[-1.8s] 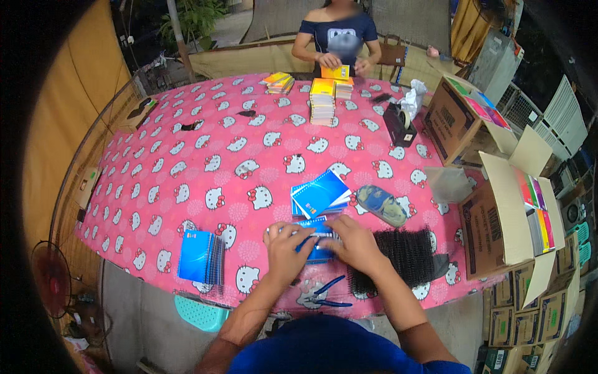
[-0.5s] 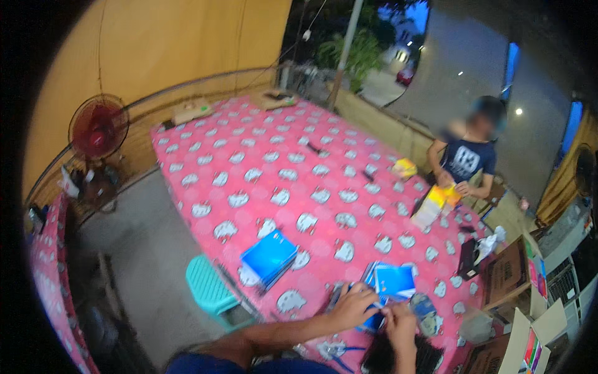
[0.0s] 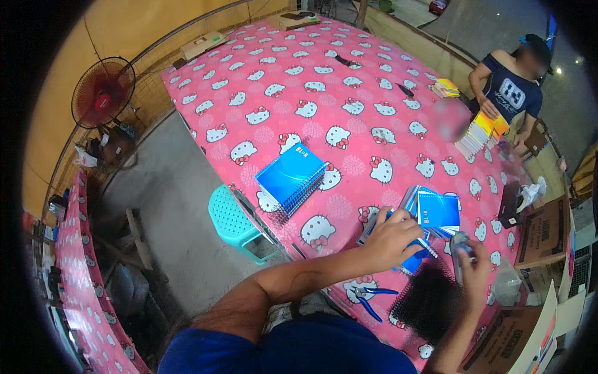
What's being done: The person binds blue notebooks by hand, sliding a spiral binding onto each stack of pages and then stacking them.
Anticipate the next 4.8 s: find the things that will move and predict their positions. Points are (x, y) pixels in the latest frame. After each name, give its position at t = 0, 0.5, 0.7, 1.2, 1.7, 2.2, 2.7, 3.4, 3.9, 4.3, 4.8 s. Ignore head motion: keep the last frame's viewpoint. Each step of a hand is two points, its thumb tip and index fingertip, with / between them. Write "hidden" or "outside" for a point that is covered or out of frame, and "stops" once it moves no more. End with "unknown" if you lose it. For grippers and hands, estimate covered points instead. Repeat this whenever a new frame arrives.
blue and grey slipper: (460, 252) (459, 252) (473, 251) (445, 249) (448, 247) (470, 243) (464, 253) stops
blue-handled cutting pliers: (368, 298) (368, 298) (368, 298) (368, 298) (368, 298) (368, 298) (368, 295) (382, 273) (372, 293) stops
blue notebook: (414, 252) (415, 252) (413, 252) (411, 249) (402, 245) (413, 248) (408, 238) (394, 215) (298, 169) stops
black spiral coil: (423, 244) (417, 247) (414, 248) (411, 248) (406, 244) (419, 242) (407, 235) (386, 202) (304, 180) (304, 180) hidden
left hand: (416, 248)/(419, 236) (415, 250)/(418, 234) (416, 250)/(416, 235) (414, 254)/(416, 239) (398, 230)/(406, 214) (404, 230)/(406, 221) (397, 251)/(398, 242) (373, 218)/(366, 216) (259, 158)/(255, 154) (260, 161)/(256, 149) (398, 222)/(395, 212)
right hand: (461, 250)/(466, 244) (456, 271)/(466, 271) (470, 266)/(481, 253) (449, 258)/(458, 242) (442, 250)/(453, 238) (469, 259)/(481, 250) (363, 302)/(373, 286) (377, 283)/(378, 269) (457, 287)/(469, 284) (456, 303)/(462, 307) (468, 304)/(474, 301)

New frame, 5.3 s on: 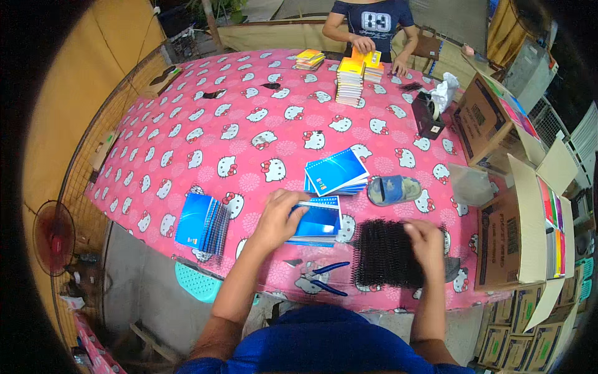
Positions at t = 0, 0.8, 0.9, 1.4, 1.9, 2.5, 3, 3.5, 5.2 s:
blue and grey slipper: (393, 190) (393, 190) (393, 190) (393, 190) (405, 176) (353, 189) (354, 191) (328, 186) (402, 194)
blue-handled cutting pliers: (324, 278) (324, 278) (324, 278) (324, 278) (324, 278) (324, 278) (324, 278) (324, 278) (310, 261)
blue notebook: (316, 220) (319, 221) (319, 220) (319, 223) (325, 225) (320, 218) (315, 221) (315, 221) (270, 218)
black spiral coil: hidden (345, 211) (343, 213) (334, 213) (338, 217) (333, 208) (325, 210) (331, 216) (274, 212)
left hand: (310, 209)/(307, 202) (321, 213)/(316, 206) (322, 214)/(315, 207) (323, 216)/(317, 208) (336, 219)/(325, 208) (318, 210)/(309, 182) (303, 210)/(303, 198) (300, 204)/(302, 192) (250, 221)/(244, 213)
right hand: (408, 226)/(408, 220) (349, 218)/(346, 212) (346, 215)/(344, 207) (339, 216)/(341, 211) (397, 196)/(399, 178) (367, 208)/(363, 187) (360, 211)/(354, 192) (351, 200)/(347, 184) (317, 270)/(316, 257)

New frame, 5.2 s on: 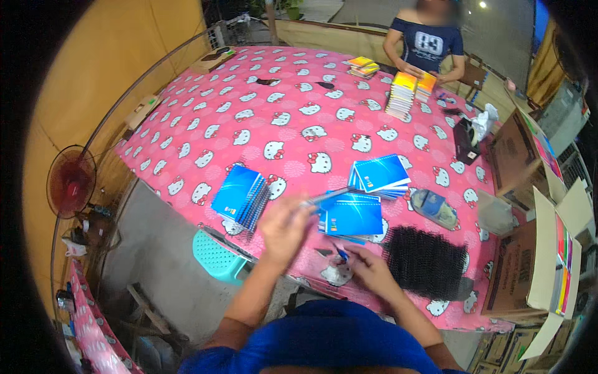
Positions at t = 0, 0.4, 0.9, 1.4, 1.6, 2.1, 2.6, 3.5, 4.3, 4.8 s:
blue-handled cutting pliers: (342, 253) (347, 275) stops
blue notebook: (323, 199) (231, 189) (237, 190) stops
blue notebook: (354, 214) (354, 214) (354, 214) (347, 210) (351, 209) (335, 229) (341, 223) (345, 231) stops
stack of unbound blue notebooks: (351, 221) (351, 221) (351, 221) (351, 221) (351, 219) (334, 237) (345, 240) stops
black spiral coil: (325, 195) (245, 197) (251, 197) hidden hidden hidden hidden hidden hidden hidden
black spiral coil: hidden hidden hidden hidden hidden hidden (379, 216) (371, 224) (372, 226) (364, 226)
left hand: (297, 201)/(293, 192) (253, 169)/(257, 168) (352, 196)/(352, 184) (348, 187)/(340, 179) (324, 170)/(330, 197) (319, 204)/(307, 198) (346, 209)/(345, 202) (356, 226)/(349, 219) (355, 229)/(351, 221) (352, 227)/(349, 219)
right hand: (348, 262)/(348, 250) (430, 235)/(436, 225) (451, 246)/(456, 248) (403, 228)/(403, 226) (384, 204)/(377, 221) (365, 220)/(363, 237) (383, 225)/(381, 213) (380, 231)/(373, 222) (375, 232)/(377, 216) (366, 232)/(372, 220)

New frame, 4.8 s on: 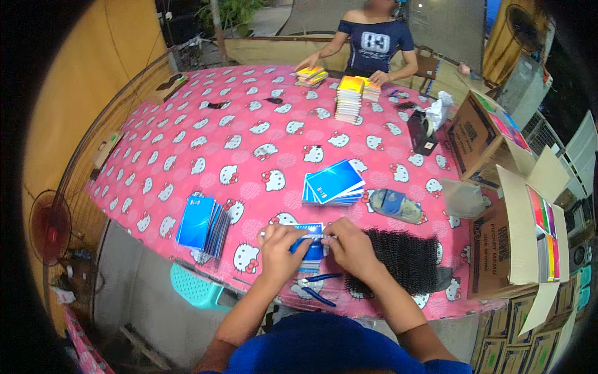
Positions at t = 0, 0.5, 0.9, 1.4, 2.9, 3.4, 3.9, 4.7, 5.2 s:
blue and grey slipper: (396, 205) (394, 204) (394, 200) (392, 224) (399, 204) stops
blue notebook: (305, 247) (308, 242) (311, 240) (308, 243) (312, 243) (315, 249) (315, 246) (289, 257) (196, 221)
black spiral coil: (320, 237) (331, 238) (329, 238) (330, 240) (313, 228) (317, 238) (316, 232) (290, 247) (217, 231)
left hand: (308, 241)/(304, 233) (315, 240)/(309, 230) (318, 240)/(309, 226) (319, 244)/(312, 231) (307, 235)/(304, 222) (312, 244)/(312, 234) (309, 241)/(311, 229) (281, 254)/(270, 240) (181, 243)/(172, 235)
right hand: (322, 243)/(327, 230) (405, 227)/(411, 215) (406, 210)/(408, 198) (366, 233)/(366, 212) (317, 246)/(324, 222) (322, 246)/(326, 234) (322, 242)/(325, 231) (285, 251)/(283, 246) (212, 179)/(214, 173)

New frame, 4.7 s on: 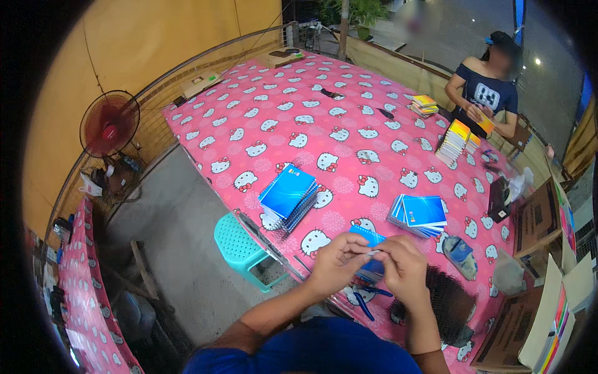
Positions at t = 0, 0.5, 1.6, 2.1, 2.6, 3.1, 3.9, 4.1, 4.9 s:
blue notebook: (370, 261) (284, 189) stops
blue notebook: hidden (348, 246) (373, 253) (382, 248) (380, 254) stops
black spiral coil: (371, 252) (301, 208) (294, 200) hidden hidden hidden hidden hidden hidden
left hand: (366, 256)/(364, 239) (261, 202)/(254, 190) (378, 242)/(379, 233) (381, 236)/(382, 228) (376, 241)/(378, 233) stops
right hand: (378, 255)/(378, 249) (335, 161)/(337, 156) (416, 290)/(446, 279) (415, 306)/(444, 284) (443, 262)/(448, 260) (471, 242)/(474, 244) (440, 260)/(438, 256) (438, 259)/(438, 258) outside/(502, 373)

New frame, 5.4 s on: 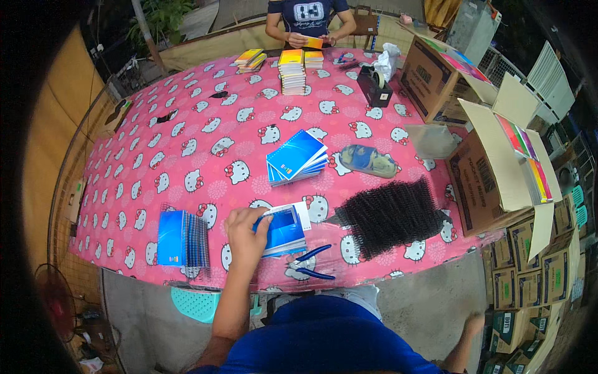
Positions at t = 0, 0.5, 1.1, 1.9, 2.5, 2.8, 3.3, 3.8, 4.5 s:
blue and grey slipper: (368, 161) (368, 161) (368, 161) (368, 161) (368, 161) (368, 161) (368, 161) (368, 161) (374, 178)
black spiral coil: hidden hidden (310, 207) (307, 208) (307, 206) (305, 206) (300, 207) (296, 215) (311, 223)
left hand: (269, 219)/(266, 213) (281, 216)/(270, 211) (287, 219)/(274, 215) (283, 219)/(274, 210) (284, 218)/(275, 212) (284, 219)/(273, 216) (280, 219)/(273, 213) (273, 226)/(267, 219) (297, 228)/(285, 220)
right hand: (473, 315)/(474, 314) (375, 196)/(381, 194) (315, 210)/(307, 199) (321, 221)/(306, 192) (310, 211)/(303, 201) (308, 209)/(300, 202) (302, 210)/(297, 196) (318, 199)/(315, 188) (354, 208)/(335, 186)

